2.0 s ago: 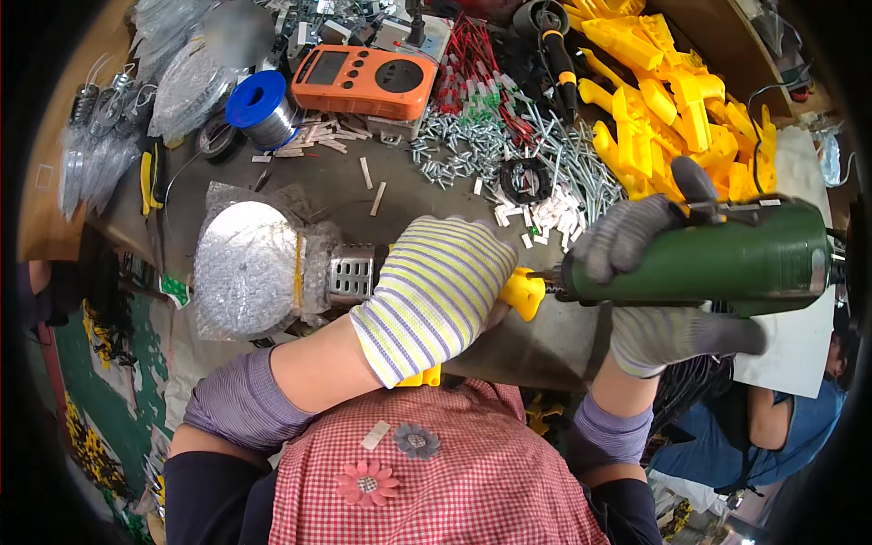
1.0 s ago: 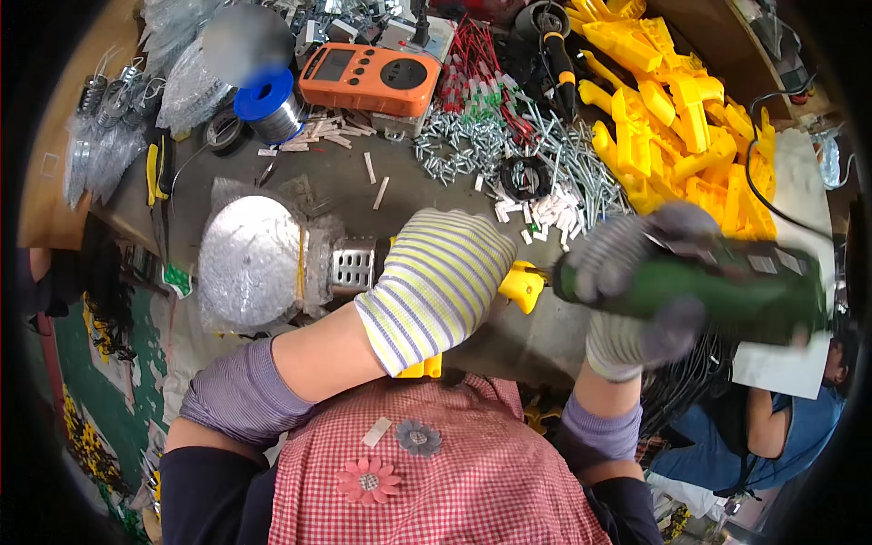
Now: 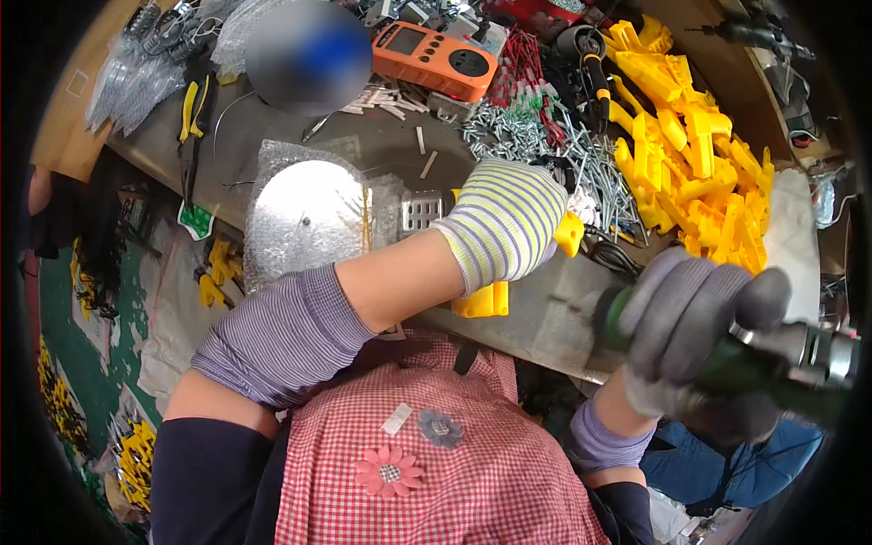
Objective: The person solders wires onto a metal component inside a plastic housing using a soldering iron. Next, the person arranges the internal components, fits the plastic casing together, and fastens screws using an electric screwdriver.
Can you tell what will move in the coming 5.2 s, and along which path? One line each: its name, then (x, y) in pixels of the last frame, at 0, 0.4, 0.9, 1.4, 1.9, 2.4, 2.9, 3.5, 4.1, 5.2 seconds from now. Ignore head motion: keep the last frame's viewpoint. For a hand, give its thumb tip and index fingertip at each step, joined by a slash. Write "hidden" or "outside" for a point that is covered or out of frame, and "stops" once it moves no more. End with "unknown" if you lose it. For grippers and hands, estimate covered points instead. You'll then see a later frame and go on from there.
green electric screwdriver: (729, 357) (618, 390) (600, 422) (621, 368) (656, 349) (713, 379) (631, 307) (612, 306) (614, 305) (624, 270)
assembled yellow heating tool with wrapped round plate: (439, 215) (452, 212) (453, 209) (453, 210) (451, 213) (444, 229) (461, 260) (453, 263) stops
left hand: (546, 245)/(531, 221) (558, 227)/(537, 215) (559, 229)/(539, 214) (550, 240)/(536, 216) (546, 243)/(535, 220) (549, 268)/(539, 242) (415, 299)/(439, 210) (415, 301)/(440, 216) (422, 302)/(439, 218) (416, 309)/(433, 222)
right hand: (733, 441)/(743, 260) (565, 436)/(547, 315) (574, 357)/(522, 317) (593, 390)/(572, 280) (639, 377)/(607, 345) (689, 397)/(644, 265) (701, 319)/(687, 286) (681, 314)/(669, 289) (685, 310)/(670, 291) (704, 282)/(683, 248)

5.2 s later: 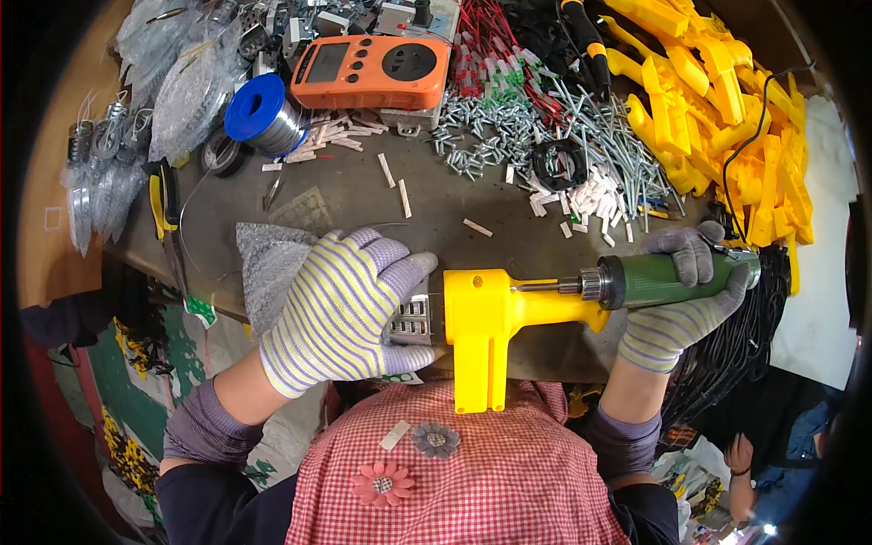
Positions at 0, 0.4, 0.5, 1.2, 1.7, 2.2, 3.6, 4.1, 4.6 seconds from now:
green electric screwdriver: (654, 279) (645, 275) (645, 274) (641, 268) (795, 215) (604, 188) (743, 303) stops
assembled yellow heating tool with wrapped round plate: (456, 305) (455, 306) (457, 305) (460, 301) (465, 295) (465, 320) (124, 388) (210, 417) (204, 377)
black plastic ring collar: (559, 163) (559, 163) (559, 163) (559, 163) (559, 163) (559, 163) (559, 163) (567, 152) (586, 146)
left hand: (427, 353)/(424, 259) (429, 352)/(425, 257) (431, 351)/(428, 257) (432, 348)/(434, 250) (441, 337)/(452, 252) (435, 341)/(433, 262) unknown
right hand: (750, 271)/(724, 234) (742, 269)/(720, 242) (739, 264)/(720, 239) (729, 248)/(714, 216) (521, 287)/(524, 194) (416, 300)/(407, 202) (657, 231)/(678, 196) (594, 172)/(572, 153) (610, 171)/(603, 154)

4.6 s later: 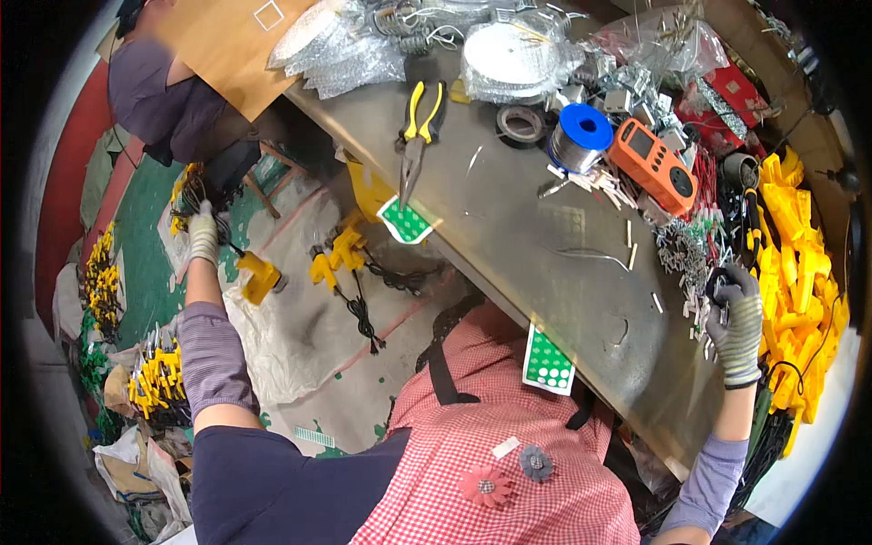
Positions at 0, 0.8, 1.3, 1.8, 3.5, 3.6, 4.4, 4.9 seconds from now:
bubble-wrapped heating plate with white wires: (515, 57) (515, 57) (513, 63) outside (602, 336) (602, 336) (596, 312) (632, 347)
black plastic ring collar: (723, 287) (679, 402) (675, 401) (680, 398) stops
left hand: (213, 193)/(222, 203) (389, 61)/(385, 30) (545, 42)/(522, 32) outside (585, 325)/(630, 288) (585, 320)/(630, 278) (559, 344)/(587, 331) (653, 322)/(678, 284)
right hand: (722, 311)/(726, 298) (659, 411)/(686, 394) (650, 413)/(682, 396) (651, 409)/(684, 389) (652, 407)/(683, 388) (651, 407)/(683, 388) (656, 406)/(687, 388) (655, 411)/(693, 368)

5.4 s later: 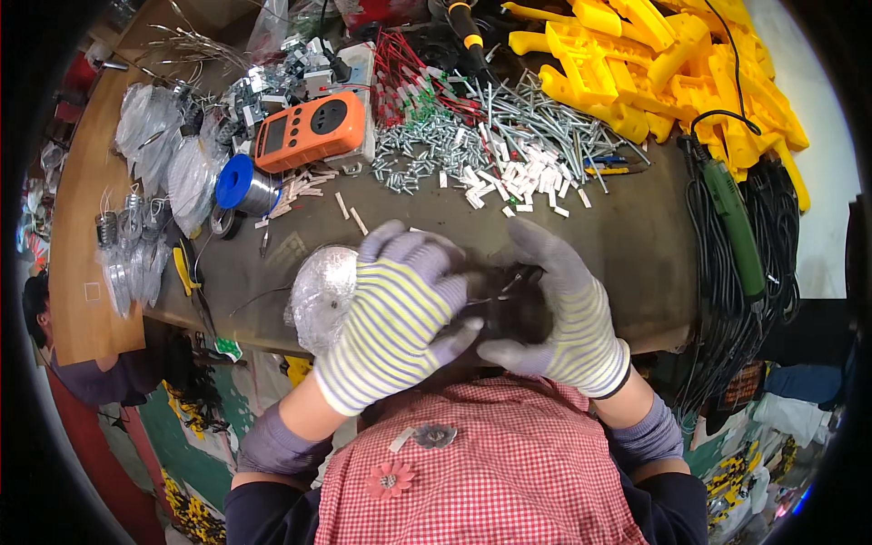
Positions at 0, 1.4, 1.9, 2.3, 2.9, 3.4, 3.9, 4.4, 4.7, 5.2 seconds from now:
bubble-wrapped heating plate with white wires: (341, 297) (318, 317) stops
black plastic ring collar: (515, 307) hidden (495, 309) stops
yellow plastic housing half: hidden (508, 227) (422, 238) (423, 244) (449, 249) (463, 251) (454, 238) (419, 231) (461, 243) (554, 261)
long silver screw: hidden hidden hidden hidden (542, 223) (519, 231) hidden hidden hidden hidden
long silver screw: hidden hidden hidden hidden (595, 188) (578, 215) (571, 236) (453, 231) (486, 259) (524, 291)
left hand: (465, 324)/(465, 283) (468, 367)/(426, 203) (368, 285)/(364, 229) (359, 299)/(360, 232) (391, 320)/(376, 237) (425, 318)/(398, 242) (430, 321)/(389, 239) (408, 302)/(367, 212) (454, 304)/(406, 208) (483, 317)/(467, 193)
right hand: (490, 349)/(516, 221) (490, 248)/(502, 177) (600, 182)/(603, 153) (593, 152)/(589, 135) (547, 220)/(554, 197) (527, 232)/(546, 203) (505, 228)/(528, 187) (492, 239)/(487, 217) (469, 236)/(505, 208) (672, 238)/(692, 203)

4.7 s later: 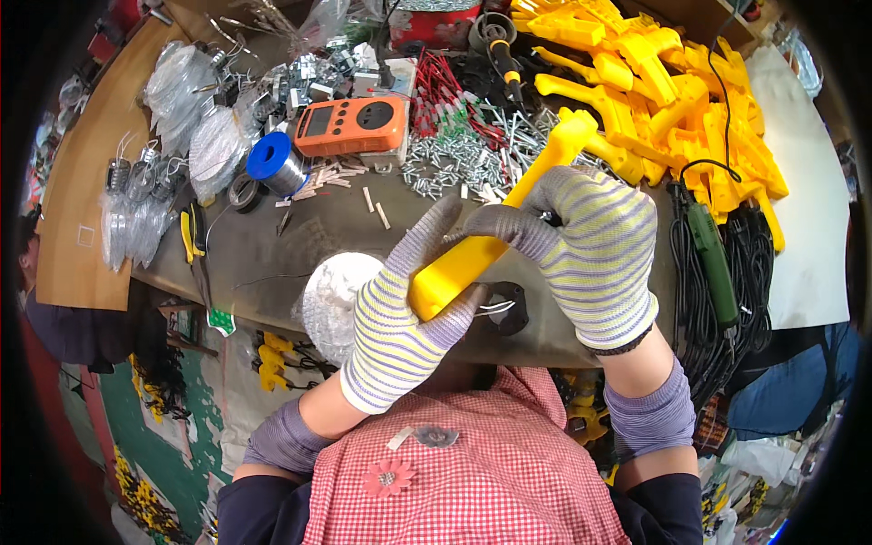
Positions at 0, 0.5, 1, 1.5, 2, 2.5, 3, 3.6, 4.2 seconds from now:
green electric screwdriver: (713, 263) (713, 263) (713, 263) (713, 263) (713, 263) (713, 263) (709, 246) (647, 290) (637, 289)
bubble-wrapped heating plate with white wires: (341, 300) (341, 300) (358, 311) (336, 301) (339, 300) (322, 292) stops
black plastic ring collar: (504, 308) (504, 308) (515, 319) (483, 320) (469, 316) (462, 313) (455, 310) (458, 312) (464, 310)
yellow plastic housing half: (490, 238) (570, 256) (580, 309) (533, 321) (514, 311) (494, 306) (502, 304) stops
long silver screw: hidden hidden (547, 291) (486, 302) (478, 303) hidden hidden hidden hidden
long silver screw: (505, 257) (527, 296) (543, 323) (483, 345) (478, 339) hidden hidden hidden hidden
left hand: (473, 293)/(450, 200) (509, 296)/(509, 193) (504, 348)/(531, 254) (460, 342)/(473, 227) (467, 350)/(483, 239) (465, 351)/(507, 235) (468, 342)/(508, 231) (474, 346)/(512, 232) (481, 348)/(501, 232)
right hand: (498, 233)/(529, 214) (660, 243)/(677, 212) (616, 339)/(611, 302) (576, 349)/(569, 305) (568, 337)/(550, 300) (544, 334)/(534, 301) (714, 286)/(736, 248) (722, 283)/(688, 249) (714, 278)/(680, 251)

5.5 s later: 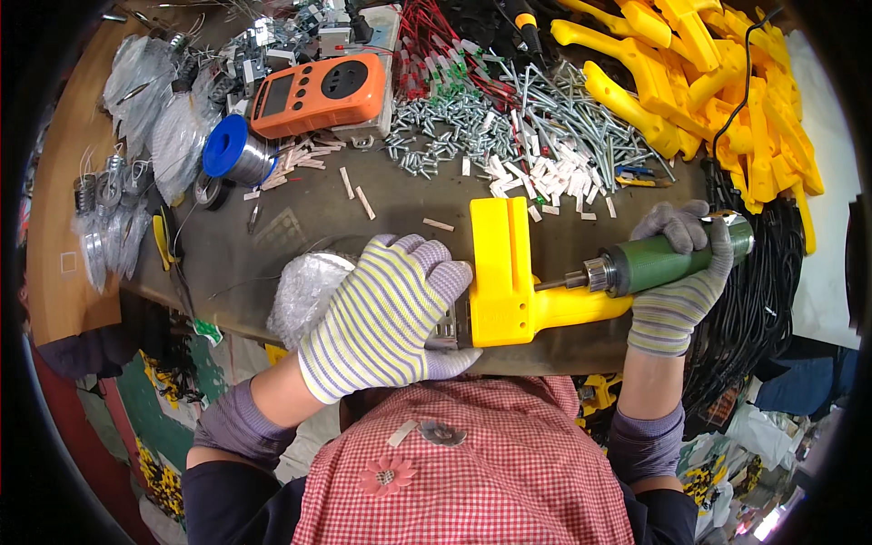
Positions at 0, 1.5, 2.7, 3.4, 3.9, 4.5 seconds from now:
green electric screwdriver: (661, 259) (667, 319) (657, 325) (654, 332) (645, 330) (662, 319)
bubble-wrapped heating plate with white wires: (311, 293) (310, 293) (307, 278) (301, 279) (299, 277) (299, 286)
black plastic ring collar: (463, 319) (464, 311) (450, 312) (444, 302) (440, 299) (438, 299)
yellow plastic housing half: (508, 300) (509, 297) (496, 297) (490, 293) (488, 291) (487, 284)
left hand: (468, 351)/(462, 275) (466, 345)/(458, 266) (452, 336)/(449, 269) (442, 333)/(451, 255) (440, 333)/(442, 254) (444, 329)/(444, 258)
right hand: (724, 227)/(707, 210) (750, 310)/(726, 290) (738, 316)/(715, 291) (731, 333)/(713, 277) (728, 335)/(707, 312) (747, 337)/(722, 266)

